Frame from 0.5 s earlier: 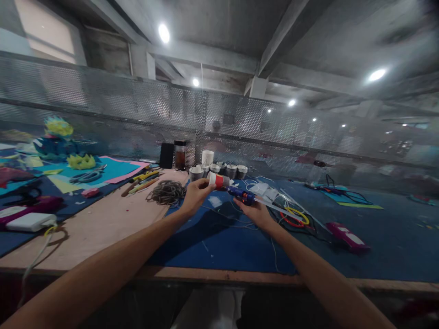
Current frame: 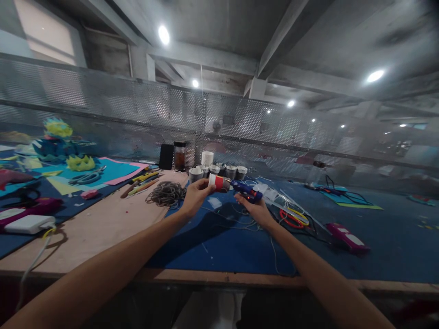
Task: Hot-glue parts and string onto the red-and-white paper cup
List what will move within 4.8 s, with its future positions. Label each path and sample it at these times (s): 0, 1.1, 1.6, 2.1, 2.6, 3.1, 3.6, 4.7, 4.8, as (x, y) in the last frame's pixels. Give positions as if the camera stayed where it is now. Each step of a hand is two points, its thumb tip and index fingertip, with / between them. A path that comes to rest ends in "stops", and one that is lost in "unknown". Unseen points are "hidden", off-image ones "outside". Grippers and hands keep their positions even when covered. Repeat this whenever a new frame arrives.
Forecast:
red-and-white paper cup: (219, 184) (230, 198) (230, 198) (230, 197) (227, 195) (219, 184) stops
blue hot glue gun: (248, 191) (253, 187) (255, 187) (255, 186) (257, 186) (250, 189) (243, 194) stops
left hand: (218, 185)/(217, 183) (229, 200)/(229, 200) (227, 199)/(226, 200) (227, 200)/(226, 200) (226, 197)/(224, 198) (220, 186)/(220, 186) stops
right hand: (237, 196)/(236, 198) (241, 191)/(235, 191) (243, 190)/(240, 190) (244, 190)/(241, 190) (244, 189)/(241, 187) (241, 193)/(241, 196) (235, 197)/(239, 203) stops

